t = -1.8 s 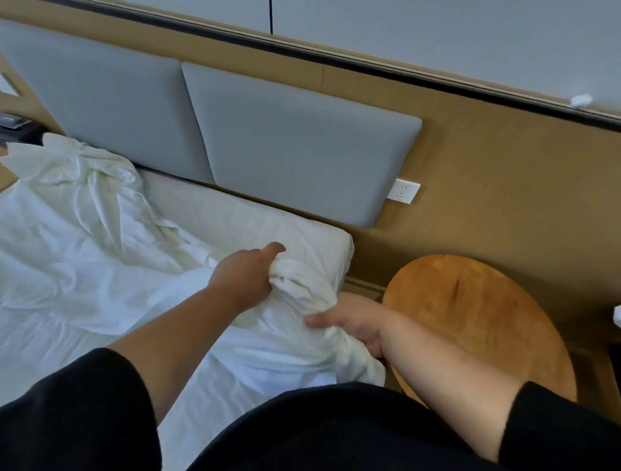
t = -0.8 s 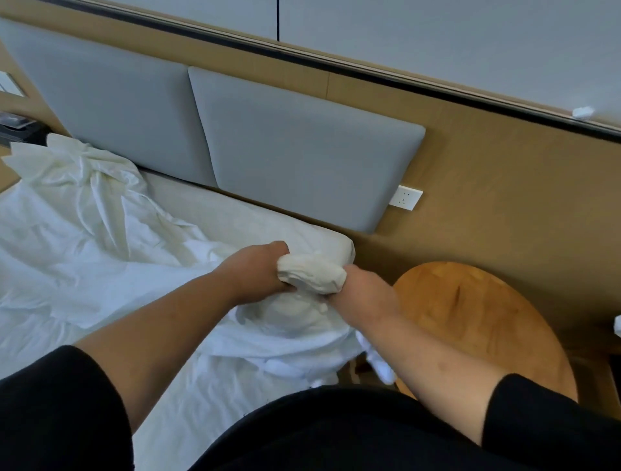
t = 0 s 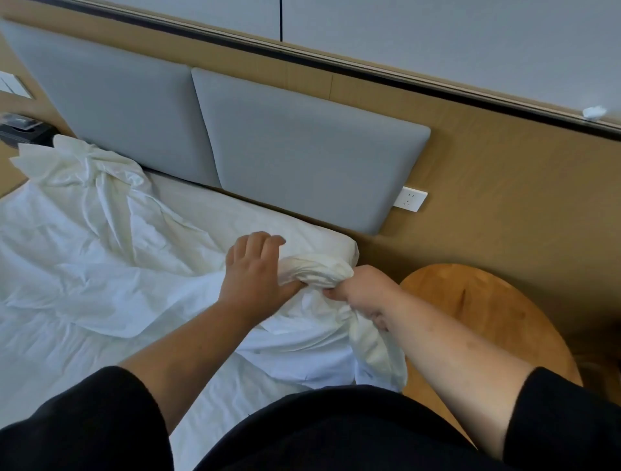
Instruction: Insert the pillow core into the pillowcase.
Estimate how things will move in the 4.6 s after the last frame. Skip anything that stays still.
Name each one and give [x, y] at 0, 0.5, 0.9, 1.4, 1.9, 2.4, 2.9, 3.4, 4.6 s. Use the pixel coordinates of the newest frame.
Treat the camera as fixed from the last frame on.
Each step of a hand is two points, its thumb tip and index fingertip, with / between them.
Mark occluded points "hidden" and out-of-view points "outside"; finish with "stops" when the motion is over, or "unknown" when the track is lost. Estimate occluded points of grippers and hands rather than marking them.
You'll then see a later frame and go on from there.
white duvet cover: [189, 277] [195, 278] [188, 280] [193, 287] [182, 301] [170, 297] [158, 293] [161, 269] [160, 263]
left hand: [303, 278]/[277, 248] [305, 338]/[289, 335] [270, 382]/[266, 354] [258, 361]/[259, 336] [220, 342]/[196, 335] [226, 339]/[212, 309] [318, 327]/[317, 315] [286, 331]/[292, 332] [296, 347]/[299, 349]
right hand: [314, 289]/[326, 284] [322, 274]/[319, 280] [309, 268]/[306, 262] [334, 258]/[338, 255] [319, 286]/[322, 283] [317, 282]/[320, 286] [317, 360]/[306, 328] [328, 322]/[330, 300] [297, 346]/[306, 324]

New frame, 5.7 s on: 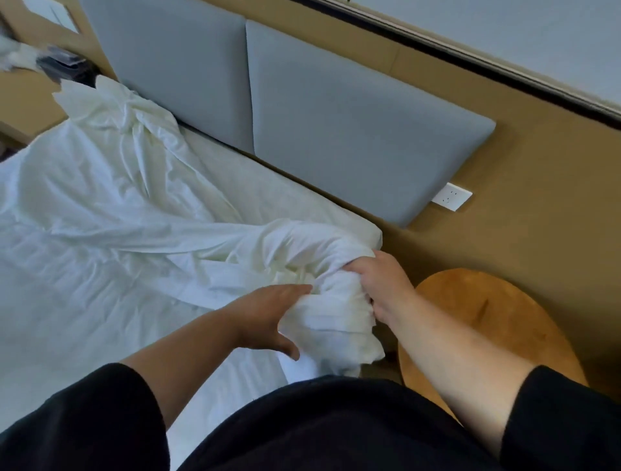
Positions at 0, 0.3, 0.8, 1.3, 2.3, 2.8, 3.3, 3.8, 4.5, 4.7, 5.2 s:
white duvet cover: [218, 238] [221, 245] [240, 274] [245, 260] [220, 257] [241, 230] [216, 217] [210, 223] [219, 214] [225, 222] [206, 241]
left hand: [301, 352]/[311, 286] [280, 356]/[281, 343] [249, 377]/[229, 360] [272, 375]/[249, 356] [292, 299]/[279, 279] [291, 248]/[290, 257] [228, 247]/[216, 260] [225, 258]/[249, 274] [208, 212]/[182, 218] [280, 258]/[267, 261] [280, 301]/[283, 306]
right hand: [337, 267]/[338, 257] [343, 249]/[338, 234] [349, 290]/[338, 259] [375, 184]/[375, 181] [317, 268]/[316, 270] [299, 257]/[293, 259] [252, 282]/[226, 297] [291, 276]/[264, 289] [284, 223]/[266, 232] [293, 226]/[273, 235] [256, 292]/[273, 272]

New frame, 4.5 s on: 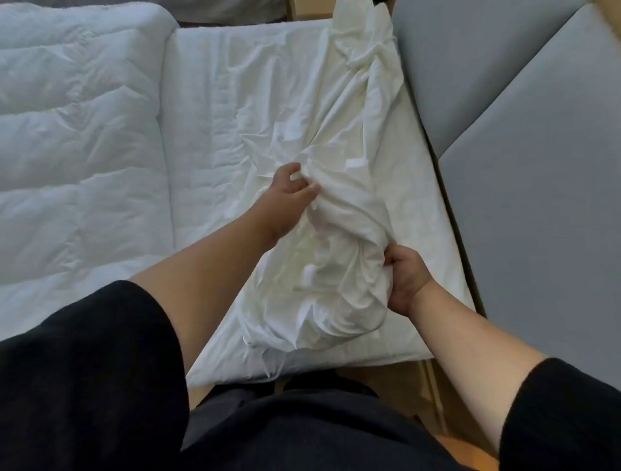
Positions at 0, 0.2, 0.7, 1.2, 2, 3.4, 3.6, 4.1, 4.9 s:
white duvet cover: [330, 194] [331, 205] [296, 207] [91, 279] outside outside [22, 321] [136, 283] [140, 273]
white quilted duvet: [78, 155] [78, 155] [78, 155] [78, 155] [78, 155] outside outside outside [50, 254]
left hand: [318, 185]/[301, 169] [337, 284]/[331, 270] [299, 317]/[299, 322] [94, 352]/[106, 347] outside outside [25, 454]/[42, 350] [132, 376]/[129, 343] [174, 347]/[172, 336]
right hand: [376, 258]/[355, 247] [381, 269]/[360, 255] [285, 290]/[322, 285] [88, 385]/[115, 335] outside outside [4, 379]/[55, 327] [147, 368]/[159, 311] [141, 351]/[169, 300]

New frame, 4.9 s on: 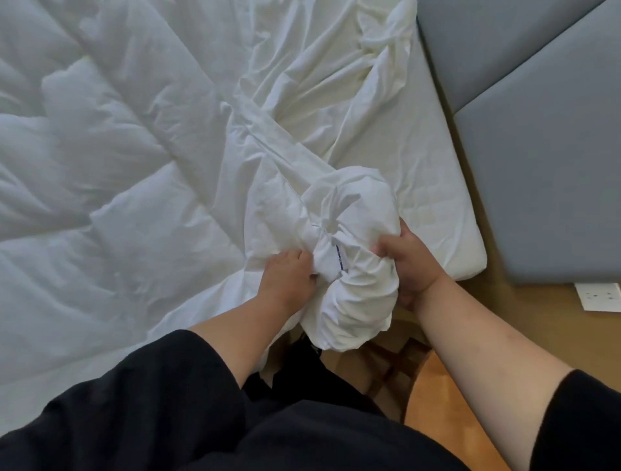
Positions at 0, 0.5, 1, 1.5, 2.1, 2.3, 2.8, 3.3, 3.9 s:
white duvet cover: [340, 185] [369, 141] [325, 151] [341, 120] [309, 148] [344, 140] [298, 170] [301, 154] [340, 158]
white quilted duvet: [126, 185] outside outside outside outside outside outside outside [80, 26]
left hand: [318, 272]/[306, 264] [324, 264]/[317, 268] [281, 232]/[294, 239] [370, 198]/[305, 136] [185, 194]/[165, 167] [342, 183]/[300, 107] [88, 136]/[64, 134] [305, 244]/[288, 231] [320, 182]/[302, 188]
right hand: [374, 253]/[360, 213] [378, 206]/[360, 166] [307, 222]/[305, 234] [328, 202]/[321, 210] [317, 210]/[334, 230] [306, 239]/[330, 255] [337, 241]/[352, 256] [335, 205]/[326, 216] [395, 207]/[384, 210]

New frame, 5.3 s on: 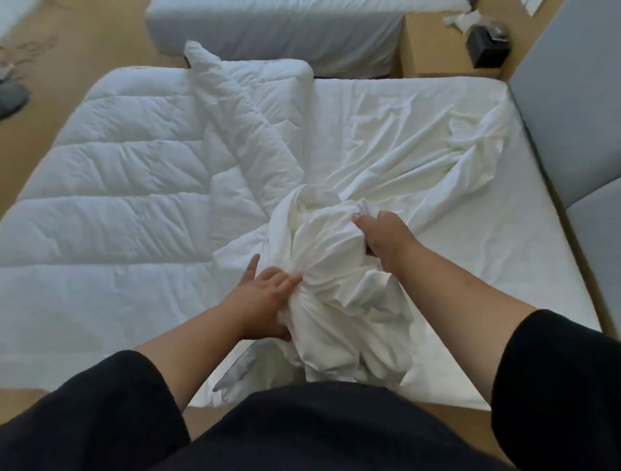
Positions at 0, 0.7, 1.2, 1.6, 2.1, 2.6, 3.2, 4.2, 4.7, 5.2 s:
white duvet cover: [354, 233] [349, 230] [360, 229] [359, 236] [348, 255] [336, 213] [385, 235] [360, 210] [333, 211] [338, 215]
white quilted duvet: [155, 209] [154, 205] [204, 196] [225, 180] [154, 169] [140, 133] [158, 141] stops
left hand: [294, 336]/[297, 279] [222, 289]/[231, 270] [333, 241]/[320, 257] [338, 227]/[324, 246] [335, 252]/[325, 267] [300, 215]/[291, 229] [369, 256]/[368, 232] [353, 235]/[361, 230] [278, 214]/[266, 228] [323, 248]/[309, 263]
right hand: [356, 213]/[355, 218] [382, 218]/[383, 225] [363, 267]/[364, 264] [347, 296]/[341, 303] [440, 225]/[439, 233] [350, 180]/[359, 181] [440, 276]/[438, 270] [367, 266]/[358, 270] [393, 250]/[385, 259] [359, 261]/[354, 255]

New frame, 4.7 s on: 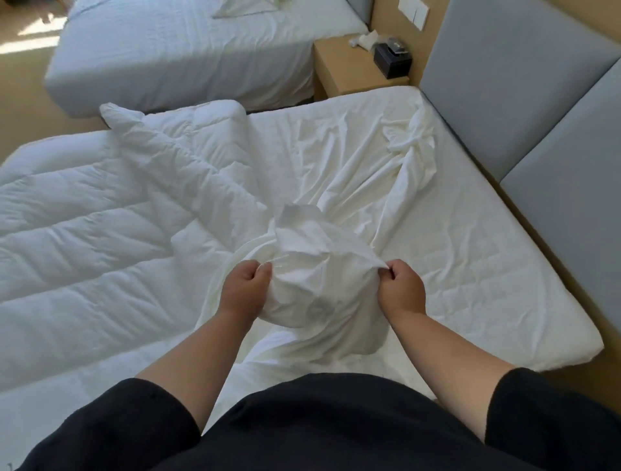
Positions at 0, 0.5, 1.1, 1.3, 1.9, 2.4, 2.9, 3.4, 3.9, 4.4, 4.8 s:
white duvet cover: [320, 248] [328, 252] [342, 253] [336, 249] [354, 246] [357, 251] [344, 246] [330, 241] [330, 233] [340, 241] [347, 217]
left hand: [267, 266]/[259, 285] [322, 288]/[312, 306] [330, 286]/[319, 304] [329, 311]/[311, 335] [344, 278]/[333, 283] [331, 262]/[339, 272] [318, 261]/[320, 266] [305, 242]/[303, 255] [320, 248]/[319, 267] [320, 277]/[312, 289] [301, 211]/[293, 235]
right hand: [386, 268]/[382, 279] [362, 291]/[355, 286] [380, 273]/[385, 291] [364, 265]/[375, 282] [388, 289]/[398, 312] [391, 301]/[376, 302] [355, 269]/[356, 264] [343, 273]/[341, 281] [327, 283]/[306, 259] [357, 260]/[367, 245] [323, 271]/[306, 281]

